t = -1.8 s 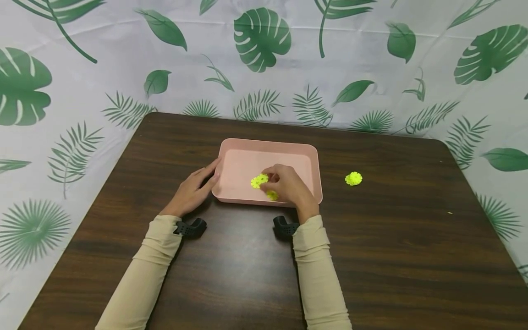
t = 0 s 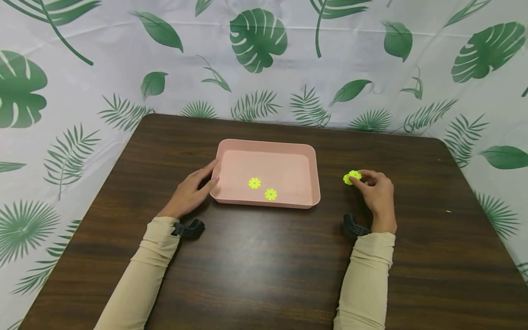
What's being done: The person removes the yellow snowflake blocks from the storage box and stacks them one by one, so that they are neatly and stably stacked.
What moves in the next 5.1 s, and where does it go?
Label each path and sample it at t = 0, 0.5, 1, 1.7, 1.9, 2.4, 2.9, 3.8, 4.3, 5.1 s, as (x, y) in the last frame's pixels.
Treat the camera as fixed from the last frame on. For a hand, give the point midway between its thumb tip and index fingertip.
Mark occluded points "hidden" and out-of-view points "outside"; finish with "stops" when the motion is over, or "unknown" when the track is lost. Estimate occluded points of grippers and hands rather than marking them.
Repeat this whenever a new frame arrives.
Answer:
yellow snowflake block: (254, 183) (254, 183) (254, 183) (253, 181) (253, 181) (254, 180) (298, 157) (357, 173) stops
right hand: (357, 175) (350, 158) (266, 166) (255, 183) (253, 182) (255, 181) (299, 159) (360, 173) (357, 173) (278, 184)

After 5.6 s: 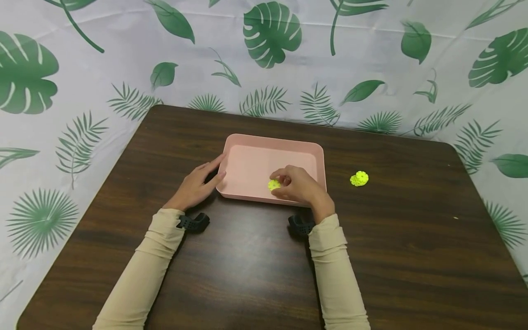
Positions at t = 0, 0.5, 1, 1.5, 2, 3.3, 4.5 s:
yellow snowflake block: (274, 185) (274, 181) (274, 180) (286, 168) (323, 160) (362, 176) (357, 178)
right hand: (273, 187) (274, 183) (273, 182) (286, 171) (324, 160) (360, 173) (353, 181)

